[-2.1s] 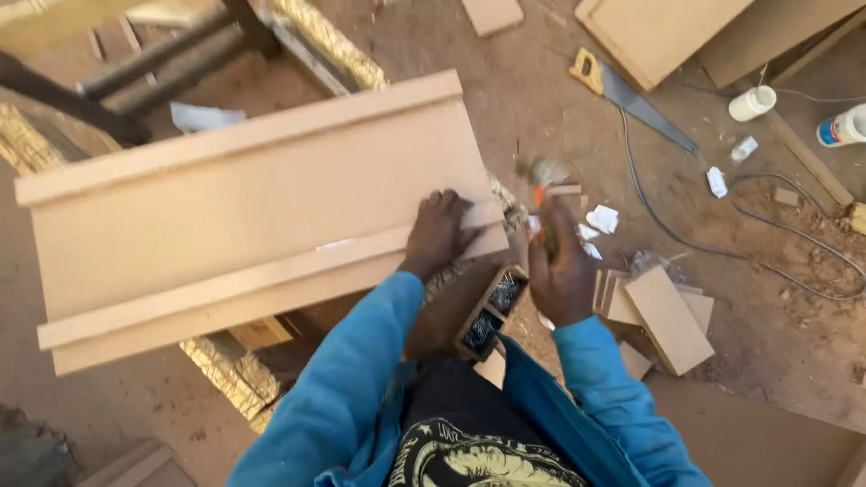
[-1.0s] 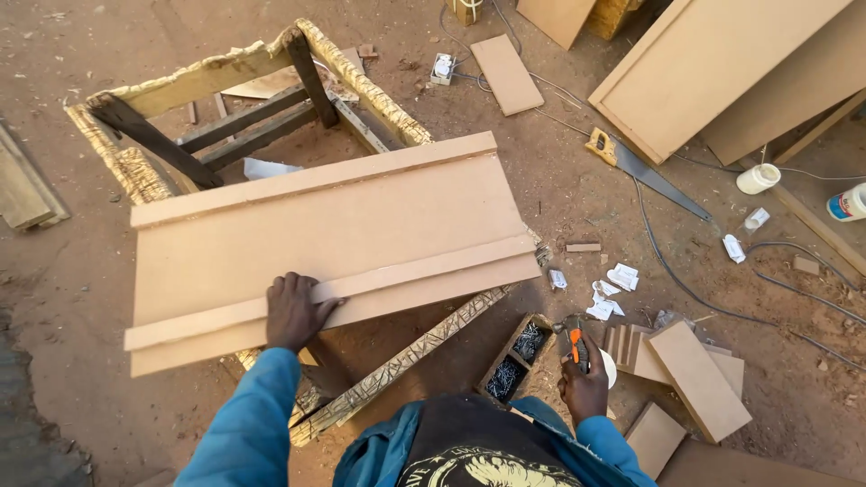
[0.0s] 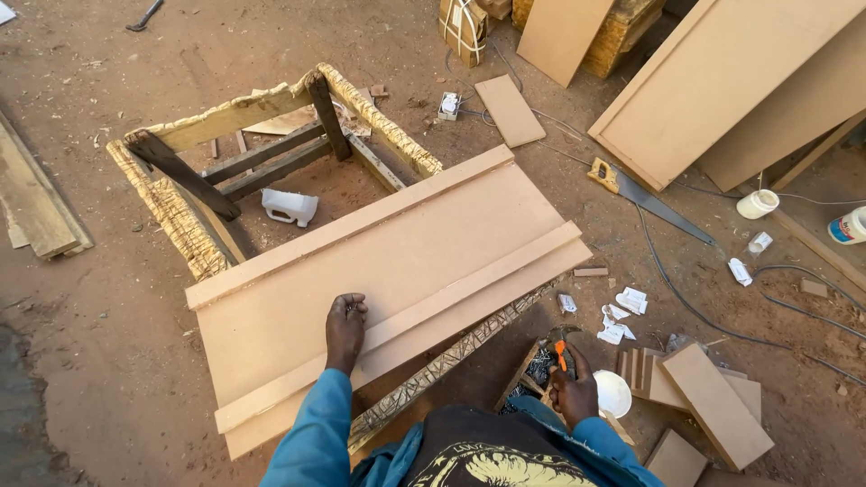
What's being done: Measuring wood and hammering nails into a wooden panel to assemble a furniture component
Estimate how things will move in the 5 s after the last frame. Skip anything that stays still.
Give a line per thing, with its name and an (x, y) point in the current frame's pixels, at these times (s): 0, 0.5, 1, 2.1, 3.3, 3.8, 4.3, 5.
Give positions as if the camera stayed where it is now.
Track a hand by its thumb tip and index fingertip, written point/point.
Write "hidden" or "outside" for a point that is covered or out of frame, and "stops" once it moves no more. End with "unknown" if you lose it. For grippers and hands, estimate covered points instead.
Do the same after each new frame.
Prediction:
claw hammer with orange and black handle: (562, 353) (553, 351) (559, 350) (618, 323) (530, 268) (532, 269) (560, 305) (527, 270)
left hand: (354, 311)/(363, 299) (354, 301)/(356, 286) (360, 293)/(367, 289) (522, 255)/(526, 257) (505, 266)/(509, 267) (501, 269)/(507, 272) (500, 290)/(487, 267) (501, 291)/(493, 270)
right hand: (554, 378)/(568, 342) (546, 372)/(560, 339) (551, 372)/(565, 341) (601, 334)/(617, 326) (532, 296)/(532, 265) (534, 288)/(538, 265) (557, 325)/(564, 295) (529, 293)/(529, 265)

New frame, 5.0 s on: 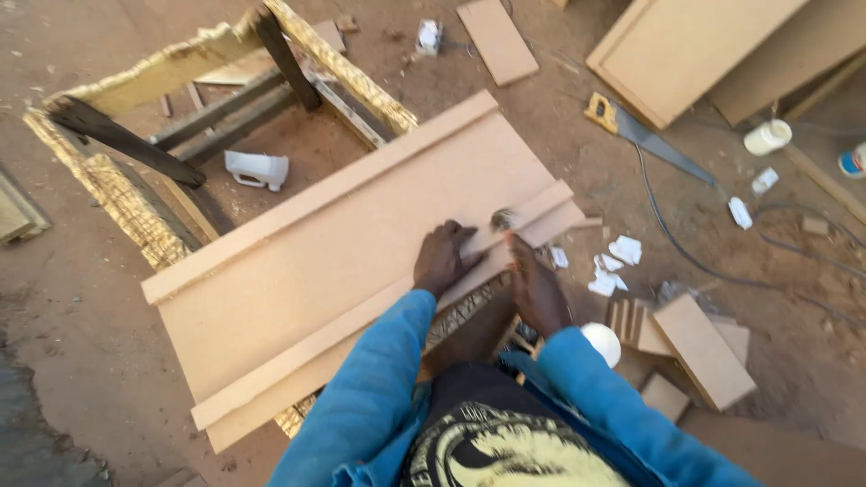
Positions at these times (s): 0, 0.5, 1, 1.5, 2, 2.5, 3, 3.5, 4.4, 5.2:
claw hammer with orange and black handle: (510, 237) (508, 240) (506, 238) (510, 228) (518, 252) (535, 255) (532, 258) (536, 252) (536, 200) (477, 271)
left hand: (484, 255)/(474, 231) (483, 249)/(473, 226) (481, 251)/(472, 227) (482, 251)/(471, 226) (482, 251)/(471, 222) (427, 236)/(425, 235) (435, 242)/(430, 243) (331, 301)/(326, 300) (371, 286)/(372, 283) (383, 250)/(387, 246)
right hand: (512, 264)/(513, 230) (509, 267)/(511, 237) (514, 269)/(511, 238) (524, 265)/(513, 227) (523, 285)/(520, 250) (534, 282)/(542, 246) (531, 285)/(540, 251) (536, 281)/(544, 245) (542, 225)/(544, 191) (482, 302)/(480, 267)

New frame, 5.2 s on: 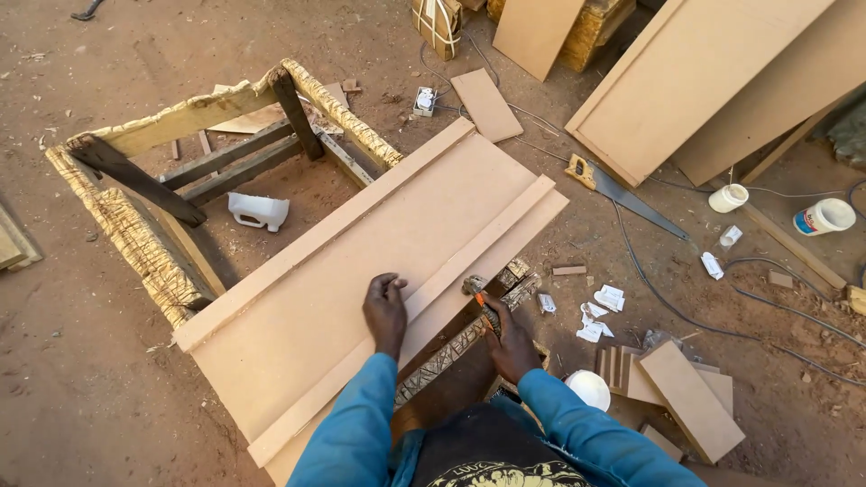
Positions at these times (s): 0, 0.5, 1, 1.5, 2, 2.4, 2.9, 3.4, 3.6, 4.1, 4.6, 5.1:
wooden panel with two strips: (371, 292) (371, 292) (371, 292) (371, 292) (371, 292) (371, 292) (370, 294) (411, 292) stops
claw hammer with orange and black handle: (483, 300) (481, 301) (483, 296) (469, 265) (468, 276) (491, 289) (490, 295) (526, 293) (534, 293) (542, 234) (525, 254) (510, 273)
left hand: (394, 281)/(398, 277) (448, 262)/(455, 262) (447, 264)/(456, 266) (450, 264)/(457, 267) (449, 268)/(446, 274) (452, 268)/(453, 261) (437, 301)/(424, 284) (482, 302)/(465, 286) (487, 303)/(471, 284) stops
right hand: (488, 329)/(485, 296) (485, 325)/(482, 296) (487, 319)/(485, 290) (472, 291)/(470, 261) (473, 300)/(471, 271) (495, 312)/(494, 282) (494, 315)/(492, 286) (528, 318)/(530, 286) (535, 315)/(536, 287) (543, 264)/(546, 229) (526, 285)/(529, 254) (513, 299)/(513, 268)

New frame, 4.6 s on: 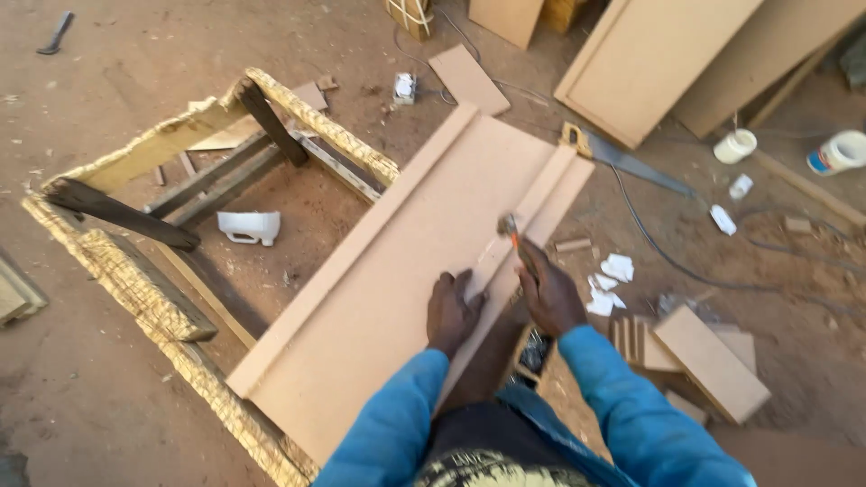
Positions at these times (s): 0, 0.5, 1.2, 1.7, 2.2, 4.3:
claw hammer with orange and black handle: (516, 239) (502, 261) (503, 258) (501, 260) (539, 251) (475, 247)
left hand: (485, 295)/(469, 274) (481, 293)/(467, 273) (481, 292)/(467, 272) (477, 296)/(463, 272) (483, 294)/(466, 273) (495, 278)/(503, 272)
right hand: (520, 274)/(521, 240) (508, 289)/(505, 255) (512, 286)/(508, 253) (502, 289)/(499, 268) (527, 275)/(521, 294) (495, 299)/(485, 266)

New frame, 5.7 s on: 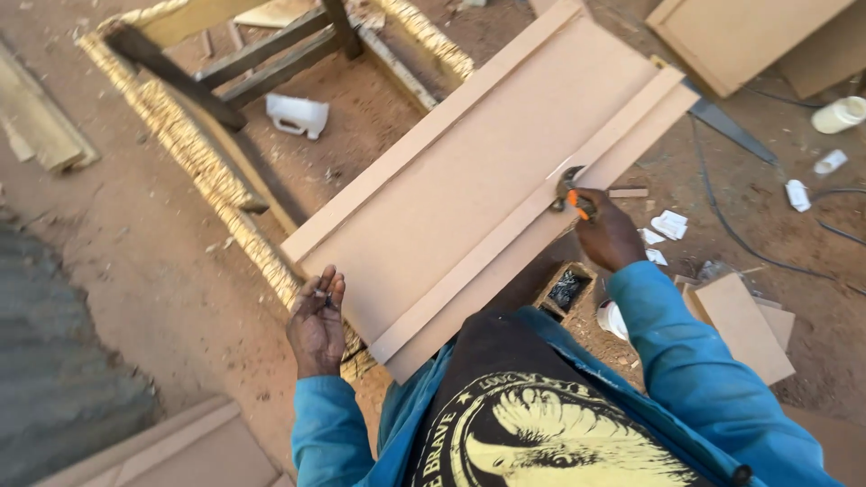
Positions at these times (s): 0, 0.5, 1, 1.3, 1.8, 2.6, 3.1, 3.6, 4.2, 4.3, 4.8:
wooden panel with two strips: (487, 189) (475, 195) (475, 195) (475, 195) (475, 195) (475, 195) (475, 195) (475, 195) (475, 195) (475, 195) (473, 202)
claw hammer with orange and black handle: (574, 200) (573, 201) (572, 199) (570, 202) (566, 210) (571, 209) (531, 228) (544, 224) (563, 244) (563, 243) (560, 235)
left hand: (324, 297)/(320, 277) (329, 294)/(324, 277) (409, 268)/(409, 260) (460, 253)/(465, 241) (486, 230)/(492, 226) (499, 230)/(505, 230) (500, 228)/(506, 229) (502, 229)/(508, 229) (501, 226)/(506, 223) (501, 230)/(500, 220) (444, 308)/(423, 285)
right hand: (580, 223)/(575, 192) (575, 224)/(577, 194) (571, 228)/(573, 193) (569, 234)/(575, 196) (566, 239)/(573, 203) (569, 233)/(576, 202) (534, 255)/(533, 217) (542, 257)/(547, 221) (563, 266)/(569, 237) stops

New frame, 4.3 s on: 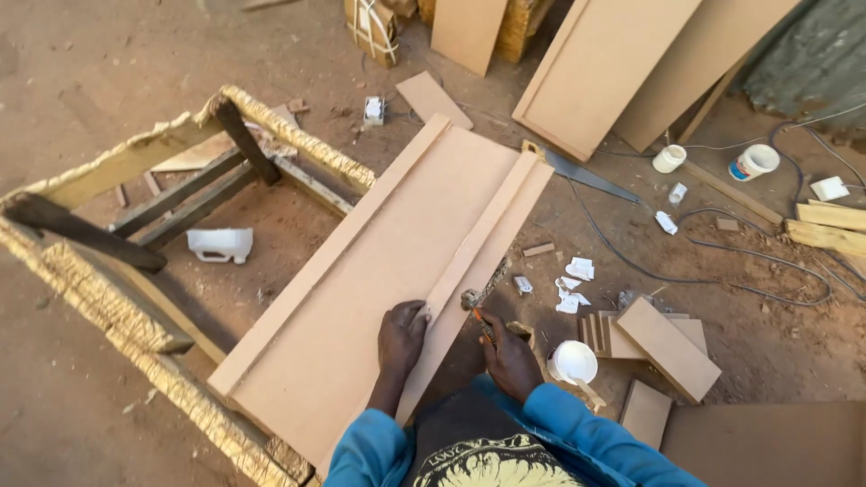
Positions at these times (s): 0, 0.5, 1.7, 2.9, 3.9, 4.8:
wooden panel with two strips: (382, 298) (384, 299) (428, 222) stops
claw hammer with orange and black handle: (479, 315) (477, 309) (497, 282) (497, 287) (497, 291) (491, 275)
left hand: (426, 316)/(424, 307) (390, 404)/(366, 386) (444, 329)/(424, 312) (446, 329)/(426, 313) (436, 337)/(416, 321) (438, 338)/(419, 323)
right hand: (484, 337)/(479, 309) (482, 334)/(481, 304) (500, 305)/(501, 276) (500, 311)/(501, 283) (499, 316)/(498, 287) (492, 295)/(493, 265)

